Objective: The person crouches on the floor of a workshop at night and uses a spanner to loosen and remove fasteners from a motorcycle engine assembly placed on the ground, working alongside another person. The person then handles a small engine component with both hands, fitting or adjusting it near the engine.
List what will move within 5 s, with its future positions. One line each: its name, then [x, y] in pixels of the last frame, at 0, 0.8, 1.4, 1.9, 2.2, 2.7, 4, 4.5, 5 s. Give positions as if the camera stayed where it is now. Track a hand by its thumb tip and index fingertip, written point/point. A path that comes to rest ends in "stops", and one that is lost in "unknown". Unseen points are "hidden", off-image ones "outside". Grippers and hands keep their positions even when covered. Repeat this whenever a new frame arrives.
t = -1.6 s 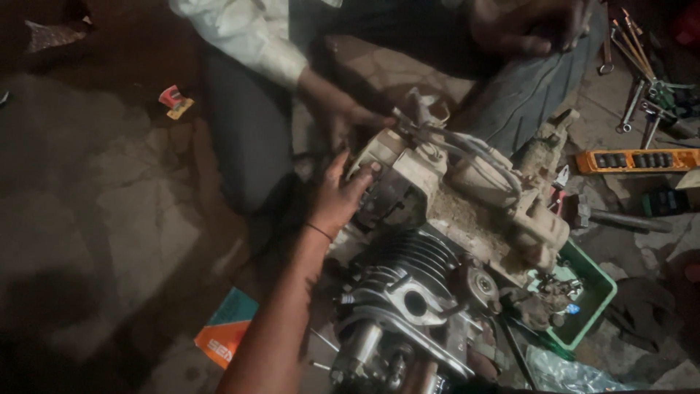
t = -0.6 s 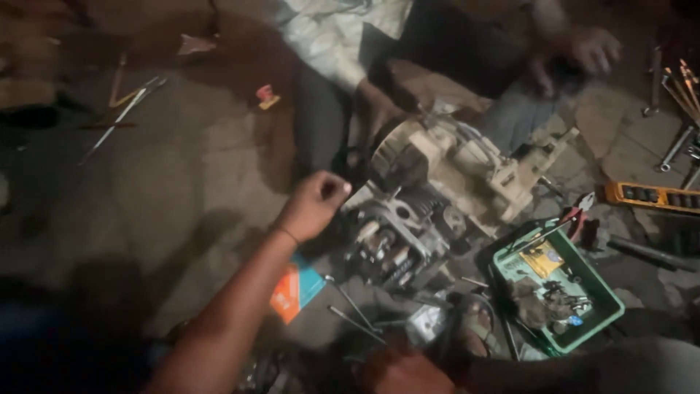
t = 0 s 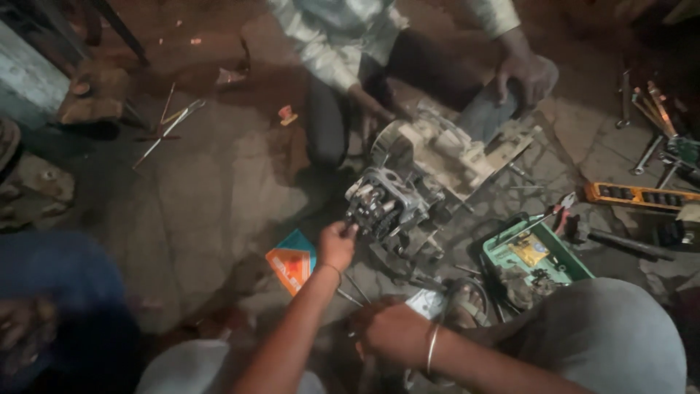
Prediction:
right hand: [370, 350]/[362, 332] [384, 333]/[381, 322] [373, 336]/[362, 320] [381, 332]/[372, 316] [393, 336]/[396, 332] [389, 334]/[387, 325] stops

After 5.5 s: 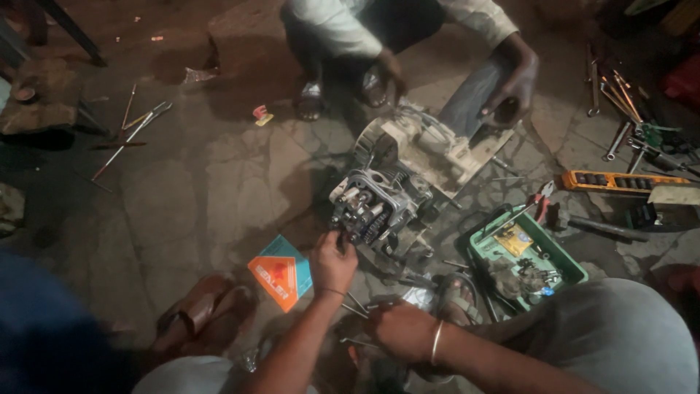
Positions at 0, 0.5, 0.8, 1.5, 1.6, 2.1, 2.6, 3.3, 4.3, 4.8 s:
left hand: [347, 238]/[343, 235] [347, 238]/[342, 234] [345, 241]/[341, 233] [361, 201]/[355, 197] [360, 201]/[354, 198] [358, 201]/[351, 199] [358, 200]/[353, 199] [356, 200]/[350, 198] [326, 209]/[304, 227] [347, 261]/[342, 245]
right hand: [384, 341]/[380, 333] [380, 340]/[376, 331] [382, 341]/[377, 332] [379, 345]/[383, 334] [380, 346]/[385, 335] [384, 341]/[385, 335] [384, 346]/[391, 342] [386, 343]/[390, 338] [391, 307]/[372, 291] [406, 273]/[389, 237]

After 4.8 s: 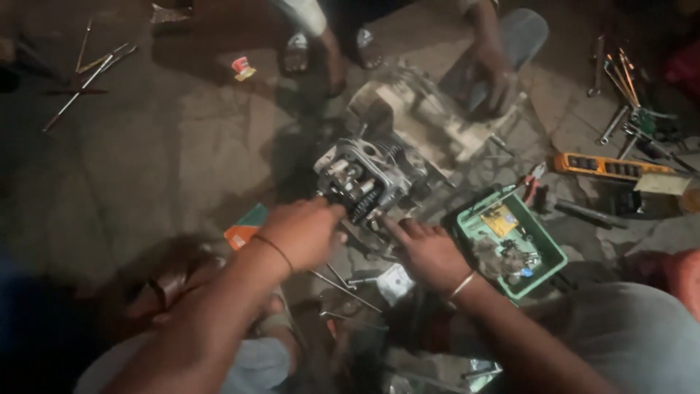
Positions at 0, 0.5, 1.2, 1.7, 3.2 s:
left hand: [338, 237]/[334, 219] [314, 254]/[308, 238] [306, 249]/[304, 222] [307, 248]/[300, 227] [306, 245]/[296, 226]
right hand: [398, 252]/[383, 214] [377, 262]/[372, 217] [367, 251]/[370, 245] [375, 235]/[382, 208] [372, 303]/[370, 267]

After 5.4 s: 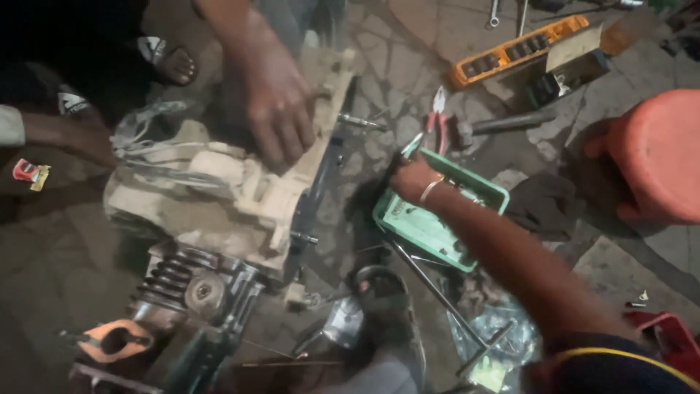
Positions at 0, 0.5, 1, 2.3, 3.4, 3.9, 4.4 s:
black rubber gasket: hidden [498, 238] outside hidden hidden hidden hidden
right hand: [402, 188]/[404, 187] [519, 250]/[511, 247] outside outside outside outside outside

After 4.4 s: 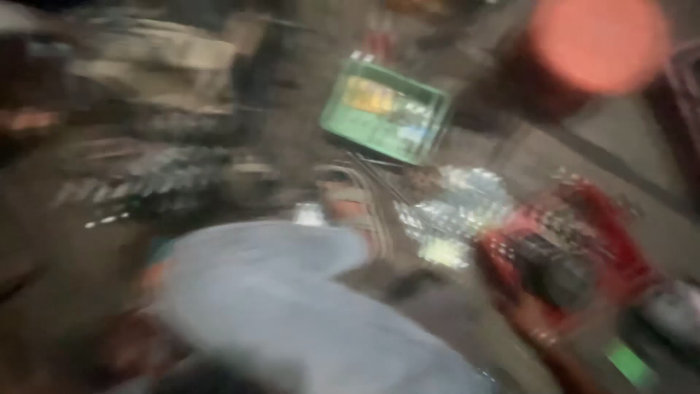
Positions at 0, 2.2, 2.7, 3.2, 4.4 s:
small silver and blue sealant tube: hidden hidden [464, 52] [63, 322] outside
right hand: [465, 284]/[470, 274] [416, 129]/[414, 116] [458, 72]/[464, 64] [261, 244]/[236, 203] [231, 381]/[217, 368]

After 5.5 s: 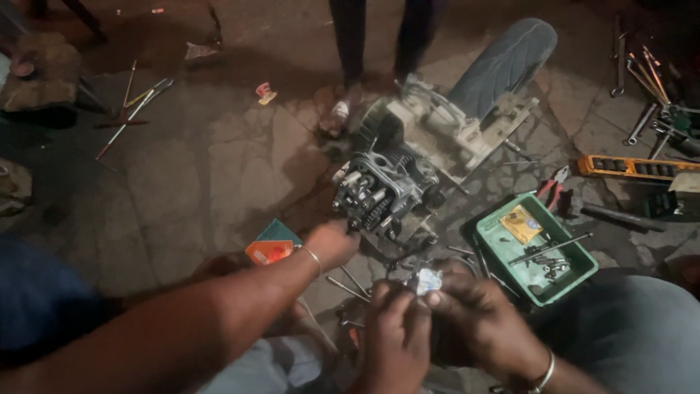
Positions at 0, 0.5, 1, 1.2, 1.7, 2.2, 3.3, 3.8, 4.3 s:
small silver and blue sealant tube: [427, 283] [428, 293] [416, 281] [409, 283] [410, 279] [403, 275] [435, 297] stops
black rubber gasket: [405, 280] [410, 287] [398, 276] [400, 278] [394, 280] [396, 288] [412, 291] [426, 281] [430, 285]
left hand: [422, 307]/[420, 302] [431, 318]/[426, 304] [410, 313]/[416, 301] [411, 310]/[412, 296] [417, 313]/[417, 300] [417, 310]/[415, 299] [393, 279]/[405, 267] [411, 288]/[421, 277] [417, 290]/[424, 278]
right hand: [433, 303]/[420, 301] [434, 307]/[419, 301] [415, 296]/[409, 300] [417, 295]/[402, 289] [413, 282]/[404, 277] [408, 284]/[394, 278] [450, 296]/[444, 293] [459, 305]/[453, 294] [453, 311]/[454, 301]

